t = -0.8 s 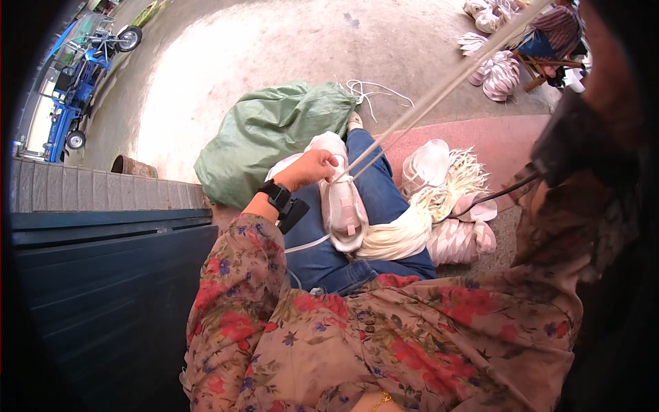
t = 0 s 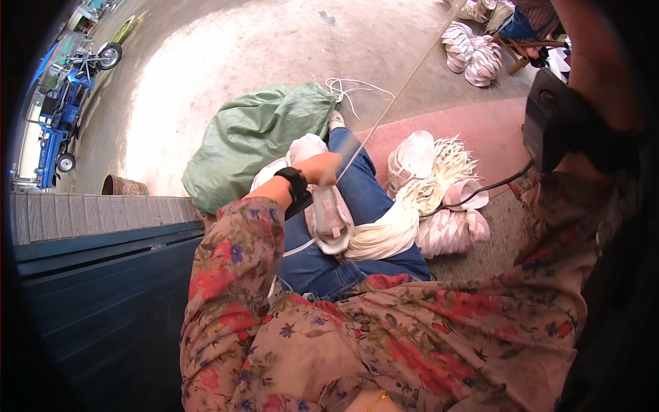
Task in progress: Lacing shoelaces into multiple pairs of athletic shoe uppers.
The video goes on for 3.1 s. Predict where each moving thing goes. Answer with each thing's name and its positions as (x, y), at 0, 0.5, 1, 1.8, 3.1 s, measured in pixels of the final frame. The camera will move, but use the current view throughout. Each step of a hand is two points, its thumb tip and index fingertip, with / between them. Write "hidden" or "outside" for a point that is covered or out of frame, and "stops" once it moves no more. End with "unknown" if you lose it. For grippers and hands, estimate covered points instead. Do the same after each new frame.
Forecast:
white flat shoelace: (396, 93) (314, 85) (327, 83) (402, 146) (351, 219)
left hand: (330, 176)/(335, 167) (337, 166)/(342, 156) (310, 163)/(312, 159) (348, 218)/(343, 221) (324, 171)/(323, 171)

